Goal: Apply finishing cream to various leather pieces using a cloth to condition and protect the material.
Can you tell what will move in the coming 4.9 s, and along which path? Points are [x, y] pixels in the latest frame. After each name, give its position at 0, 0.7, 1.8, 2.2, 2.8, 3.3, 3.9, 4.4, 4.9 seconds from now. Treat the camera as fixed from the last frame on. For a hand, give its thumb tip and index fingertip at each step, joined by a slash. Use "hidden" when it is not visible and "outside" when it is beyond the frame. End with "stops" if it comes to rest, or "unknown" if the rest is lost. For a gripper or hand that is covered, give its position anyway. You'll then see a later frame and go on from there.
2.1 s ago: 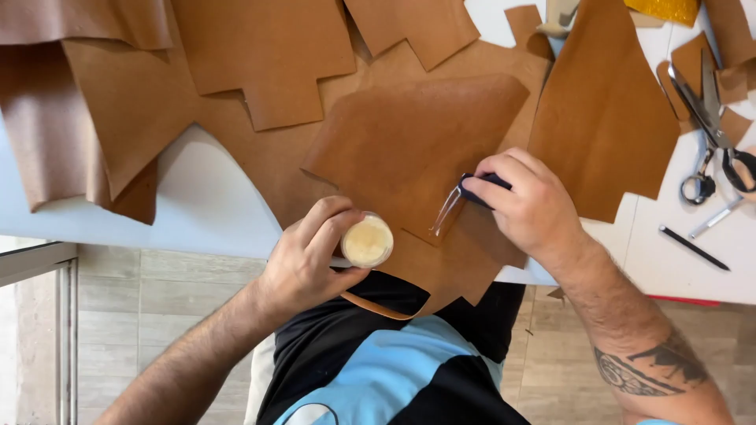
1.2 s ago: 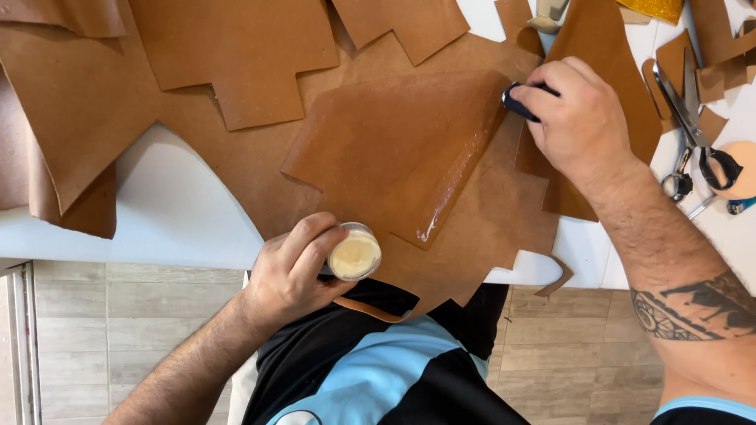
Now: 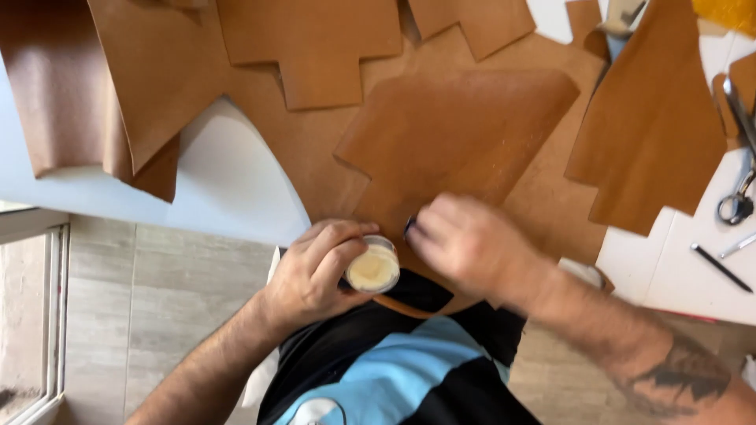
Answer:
small open jar of cream: [371, 266] [358, 273] [357, 282] [362, 279] [361, 274] [375, 269] [374, 265] [375, 265] [375, 277]
dark navy cloth: [412, 228] [402, 218] [413, 236] [395, 219] [443, 121] [409, 99] [391, 101] [468, 151] [367, 222]
left hand: [390, 285]/[371, 242] [380, 294]/[357, 249] [369, 300]/[353, 264] [380, 297]/[360, 263] [373, 292]/[357, 258] [386, 290]/[363, 250] [379, 291]/[366, 250] [387, 283]/[366, 251] [370, 293]/[362, 270]
right hand: [417, 237]/[415, 239] [398, 218]/[405, 223] [413, 233]/[411, 239] [396, 217]/[395, 221] [430, 122]/[438, 113] [405, 96]/[411, 90] [385, 101]/[395, 91] [459, 144]/[466, 140] [364, 211]/[378, 217]

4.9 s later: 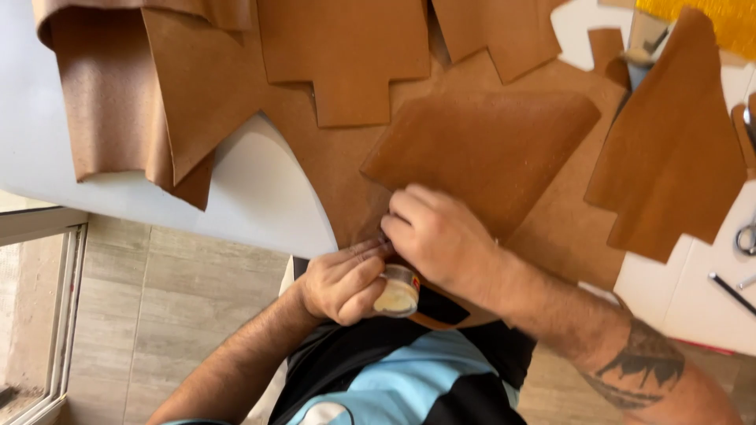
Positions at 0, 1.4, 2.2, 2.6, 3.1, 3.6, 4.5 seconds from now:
small open jar of cream: [396, 292] [381, 290] [416, 302] [427, 298] [428, 298] [424, 299] [421, 304]
dark navy cloth: [387, 236] [404, 229] [524, 234] [511, 231] [527, 161] [546, 166] [491, 174]
left hand: [391, 307]/[383, 284] [398, 312]/[362, 275] [428, 324]/[404, 291] [435, 317]/[419, 284] [437, 314]/[411, 284] stops
right hand: [386, 225]/[398, 231] [392, 230]/[398, 234] [521, 225]/[518, 218] [502, 231]/[510, 232] [538, 161]/[539, 160] [554, 165]/[553, 165] [504, 172]/[496, 173]

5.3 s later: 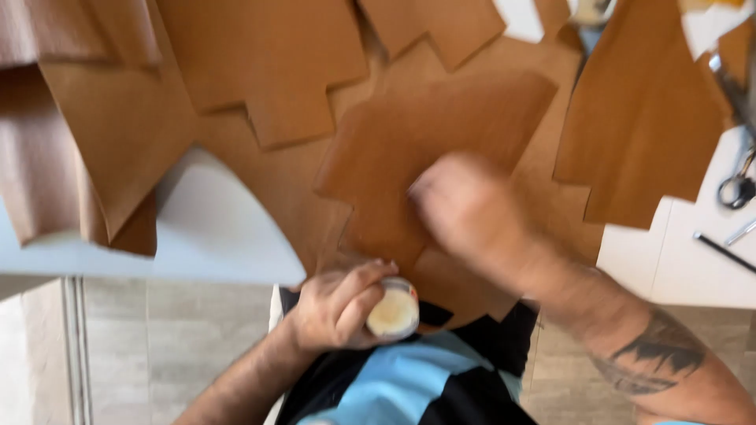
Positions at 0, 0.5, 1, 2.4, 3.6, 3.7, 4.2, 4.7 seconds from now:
dark navy cloth: [416, 192] [434, 152] hidden hidden [502, 133] [430, 223] [486, 189] [496, 194]
left hand: [412, 326]/[378, 291] [409, 338]/[381, 299] [415, 322]/[379, 287] [386, 332]/[379, 288] [418, 315]/[380, 291] [415, 326]/[379, 297] [414, 322]/[379, 298] [408, 337]/[383, 299]
right hand: [421, 189]/[420, 191] [447, 149]/[442, 152] [416, 156]/[415, 170] [328, 178]/[342, 180] [518, 124]/[509, 128] [434, 214]/[445, 221] [493, 187]/[499, 199] [501, 189]/[508, 195]

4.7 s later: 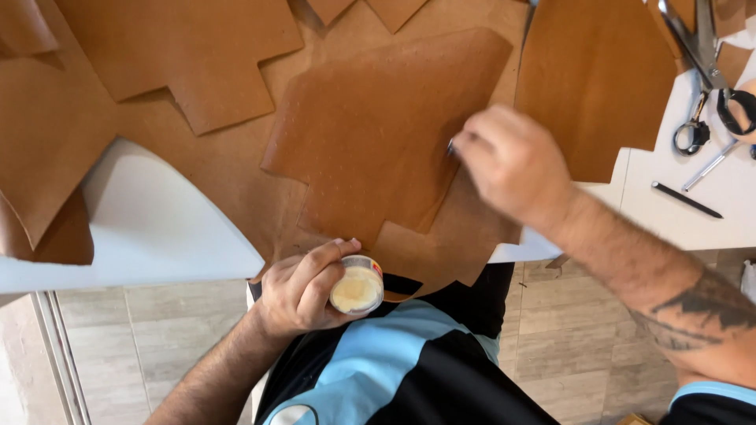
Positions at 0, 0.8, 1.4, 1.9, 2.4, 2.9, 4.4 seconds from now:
dark navy cloth: [455, 148] [467, 157] [404, 136] [346, 187] [352, 161] [358, 136] [480, 59]
left hand: [373, 305]/[344, 271] [372, 306]/[344, 273] [373, 302]/[340, 274] [373, 303]/[336, 264] [370, 304]/[340, 265] [374, 315]/[339, 274] [377, 287]/[343, 260]
right hand: [459, 141]/[468, 147] [455, 154]/[463, 160] [421, 129]/[425, 148] [347, 186]/[364, 200] [326, 182]/[347, 198] [378, 123]/[365, 131] [499, 44]/[497, 63]

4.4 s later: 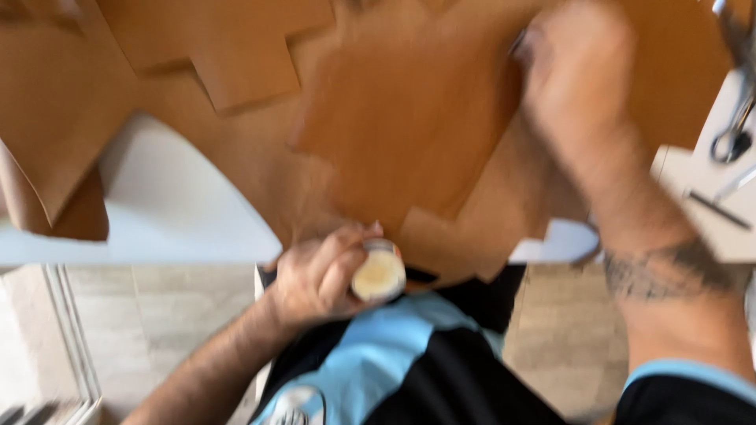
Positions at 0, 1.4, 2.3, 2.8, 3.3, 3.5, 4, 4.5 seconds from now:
small open jar of cream: [378, 273] [387, 267] [310, 274] [308, 278] [309, 276] [307, 265] outside outside
dark navy cloth: [520, 47] [473, 143] [374, 207] [360, 205] [415, 227] [478, 274] [552, 265] [474, 258]
left hand: [396, 282]/[363, 252] [405, 284]/[374, 241] [340, 294]/[303, 253] [340, 293]/[298, 258] [338, 297]/[299, 257] [346, 271]/[289, 238] outside [367, 104]/[349, 65]
right hand: [543, 32]/[538, 52] [489, 136]/[490, 138] [376, 210]/[382, 218] [364, 218]/[381, 228] [408, 233]/[405, 238] [505, 247]/[491, 238] [601, 237]/[581, 221] [452, 236]/[461, 230]

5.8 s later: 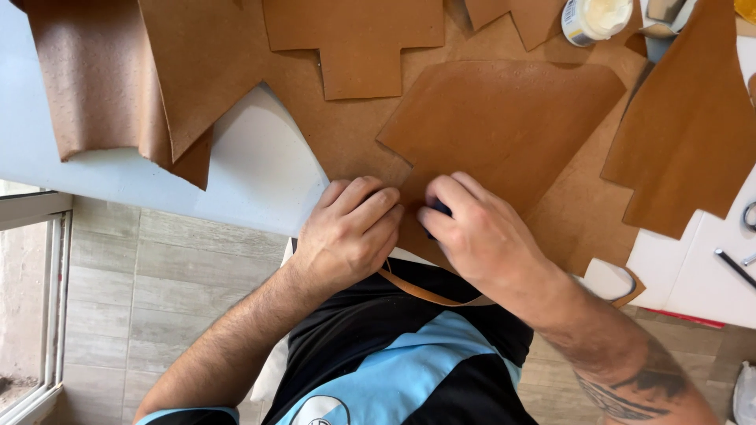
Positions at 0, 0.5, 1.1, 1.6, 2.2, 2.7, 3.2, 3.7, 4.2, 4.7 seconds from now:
dark navy cloth: [437, 214] [504, 233] [513, 245] [503, 247] [414, 211] [476, 137] [445, 131] [449, 161] [481, 172] [528, 234]
left hand: [402, 214]/[399, 213] [392, 214]/[394, 217] [481, 255]/[494, 248] [498, 268]/[510, 258] [390, 198]/[392, 178] [387, 209]/[394, 203] [395, 210]/[399, 204] [393, 210]/[397, 206] [401, 205]/[404, 202] [416, 213]/[420, 189]
right hand: [433, 212]/[432, 220] [495, 217]/[494, 201] [533, 236]/[540, 223] [498, 278]/[508, 275] [416, 211]/[412, 211] [485, 150]/[484, 136] [455, 122]/[470, 125] [443, 166]/[448, 173] [479, 172]/[481, 173] [524, 238]/[526, 225]

